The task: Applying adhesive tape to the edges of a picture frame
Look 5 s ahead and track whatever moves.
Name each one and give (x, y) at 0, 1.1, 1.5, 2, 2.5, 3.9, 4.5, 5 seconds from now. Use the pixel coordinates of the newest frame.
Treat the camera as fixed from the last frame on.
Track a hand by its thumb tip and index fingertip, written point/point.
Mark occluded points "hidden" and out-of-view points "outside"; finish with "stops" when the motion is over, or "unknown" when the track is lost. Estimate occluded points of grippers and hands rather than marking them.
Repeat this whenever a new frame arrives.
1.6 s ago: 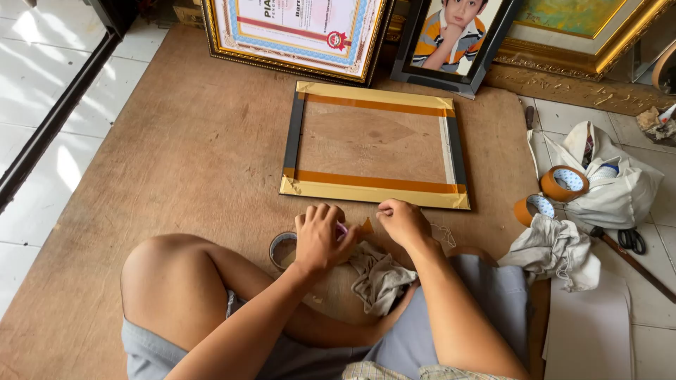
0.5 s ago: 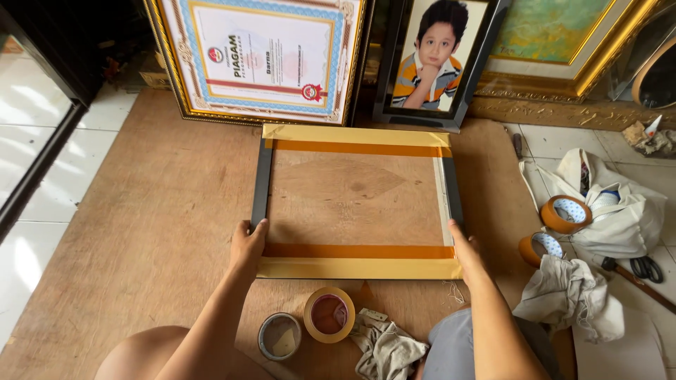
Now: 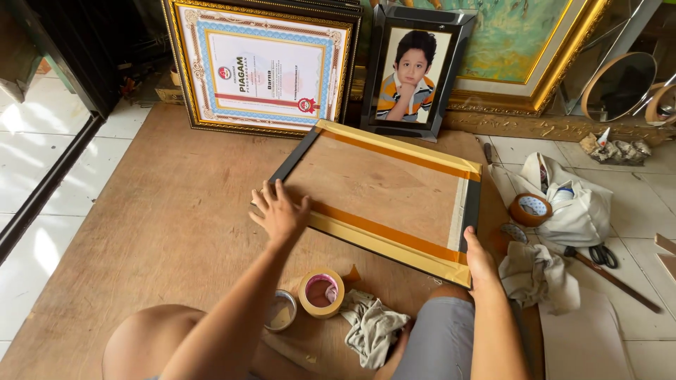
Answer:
black picture frame with taped edges: (378, 198) (371, 200) (354, 204) (346, 208) stops
brown packing tape roll: (279, 310) (279, 310) (279, 310) (279, 310) (279, 310) (354, 273) (339, 265) (351, 272)
left hand: (308, 201)/(278, 182) (302, 196)/(280, 199) (286, 263)/(288, 257) (320, 326)/(308, 305) (272, 300)/(274, 300) (327, 298)/(339, 285) (340, 281)/(346, 270) (347, 295)/(352, 283)
right hand: (455, 221)/(462, 239) (350, 245)/(342, 268) (324, 262)/(318, 269) (315, 275)/(311, 281) (320, 262)/(308, 277) (356, 278)/(361, 257) (361, 273)/(357, 255) (347, 293)/(352, 245)

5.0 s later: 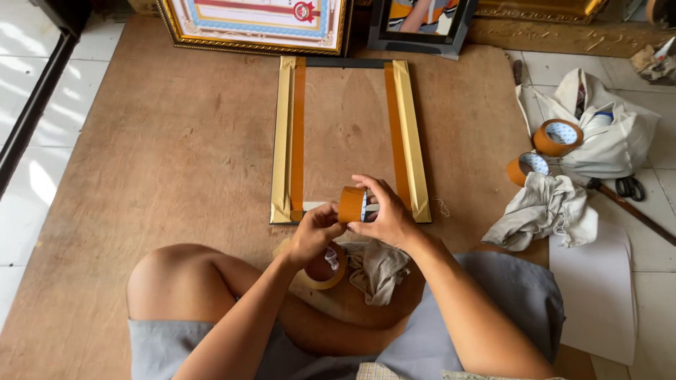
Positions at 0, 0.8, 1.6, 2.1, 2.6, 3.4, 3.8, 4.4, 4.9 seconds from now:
brown packing tape roll: (353, 205) (349, 197) (335, 193) (336, 191) (334, 190) (333, 193) (337, 196) (343, 195) (299, 181)
left hand: (348, 228)/(354, 216) (347, 219)/(356, 196) (346, 207)/(345, 193) (345, 209)/(342, 194) (347, 210)/(343, 195) (345, 215)/(343, 205) (346, 217)/(348, 204) (358, 223)/(350, 195) (291, 184)/(303, 177)
right hand: (349, 226)/(355, 177) (347, 214)/(353, 177) (353, 207)/(349, 183) (355, 209)/(366, 197) (352, 207)/(364, 198) (359, 204)/(354, 175) (364, 202)/(365, 192) (360, 199)/(361, 199) (393, 173)/(396, 175)

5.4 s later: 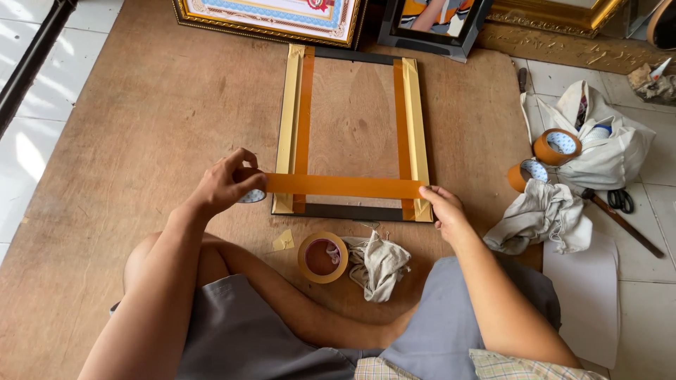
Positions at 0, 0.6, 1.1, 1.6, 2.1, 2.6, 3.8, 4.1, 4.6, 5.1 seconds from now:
left hand: (269, 181)/(259, 169) (266, 185)/(259, 176) (269, 186)/(259, 179) (269, 186)/(260, 178) (269, 186)/(259, 179) (269, 187)/(260, 179) (263, 157)/(252, 159) (265, 161)/(255, 161) (271, 166)/(263, 165) (265, 170)/(255, 168)
right hand: (419, 187)/(423, 190) (408, 194)/(413, 196) (408, 196)/(412, 197) (408, 198)/(412, 197) (411, 198)/(434, 189) (373, 253)/(388, 238) (405, 196)/(400, 192) (405, 193)/(404, 192) (413, 200)/(418, 189) (414, 196)/(417, 197)

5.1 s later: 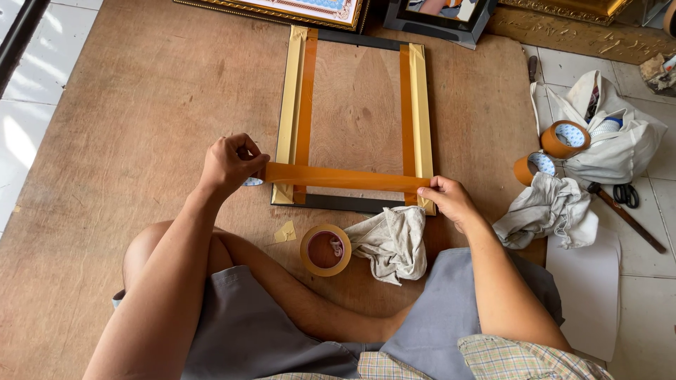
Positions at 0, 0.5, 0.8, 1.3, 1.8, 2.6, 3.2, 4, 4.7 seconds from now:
brown packing tape roll: (252, 170) (254, 171) (253, 174) (252, 176) (254, 176) (254, 175) (257, 175) (269, 176) hidden
left hand: (268, 161)/(258, 158) (271, 164)/(260, 161) (269, 166)/(259, 163) (267, 169)/(258, 165) (267, 168)/(260, 166) (266, 167)/(259, 165) (266, 167)/(259, 165) (268, 168)/(266, 167) (270, 169)/(274, 170)
right hand: (420, 190)/(423, 190) (418, 192)/(421, 191) (416, 192)/(418, 188) (415, 193)/(417, 193) (415, 195)/(418, 195) (413, 195)/(438, 184) (417, 182)/(438, 183) (417, 182)/(441, 182) (412, 202)/(412, 192)

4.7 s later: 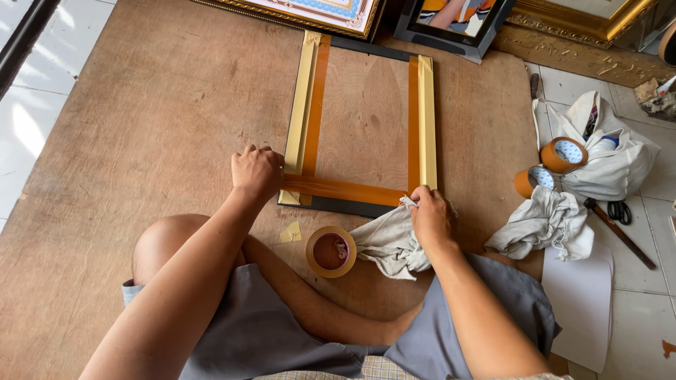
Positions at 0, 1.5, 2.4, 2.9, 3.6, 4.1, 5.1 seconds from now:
small off-white rag: (393, 242) (382, 241) (382, 217) (377, 219) (373, 241) (381, 219) (381, 239)
left hand: (276, 170)/(279, 171) (279, 169)/(278, 172) (283, 171)/(281, 171) (286, 175)/(280, 172) (279, 170)/(280, 172) (289, 177)/(280, 169) (282, 171)/(282, 173)
right hand: (414, 209)/(414, 199) (403, 222)/(394, 199) (319, 210)/(305, 198) (313, 195)/(296, 183) (370, 226)/(353, 187) (323, 200)/(308, 192) (400, 224)/(408, 198)

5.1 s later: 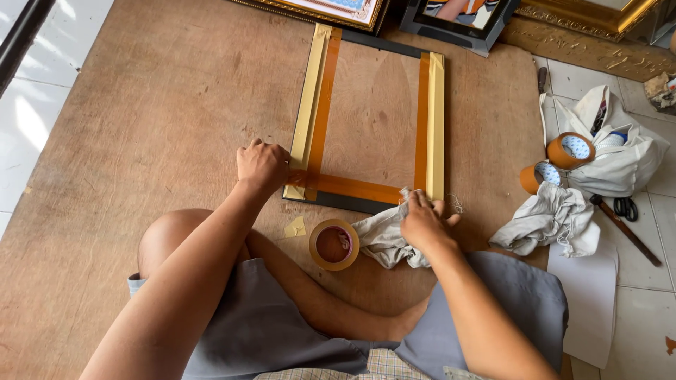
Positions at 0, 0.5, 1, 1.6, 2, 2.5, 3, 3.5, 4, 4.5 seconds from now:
brown packing tape roll: hidden hidden hidden hidden (289, 172) (288, 175) (281, 170) (295, 162) stops
small off-white rag: (387, 235) (373, 238) (379, 219) (378, 238) (392, 244) (389, 263) stops
left hand: (287, 166)/(287, 168) (289, 167)/(286, 170) (290, 168)/(286, 169) (289, 169)/(286, 170) (290, 167)/(289, 166) (301, 179)/(291, 159) (304, 190)/(277, 150) (278, 153)/(278, 143) (282, 165)/(274, 144) (286, 163)/(275, 142)
right hand: (406, 220)/(414, 194) (346, 205)/(324, 191) (337, 195)/(309, 186) (383, 225)/(371, 203) (405, 213)/(396, 213) (391, 220)/(394, 225) (372, 239)/(368, 227) (375, 239)/(376, 234) (320, 184)/(328, 173) (317, 180)/(321, 177)

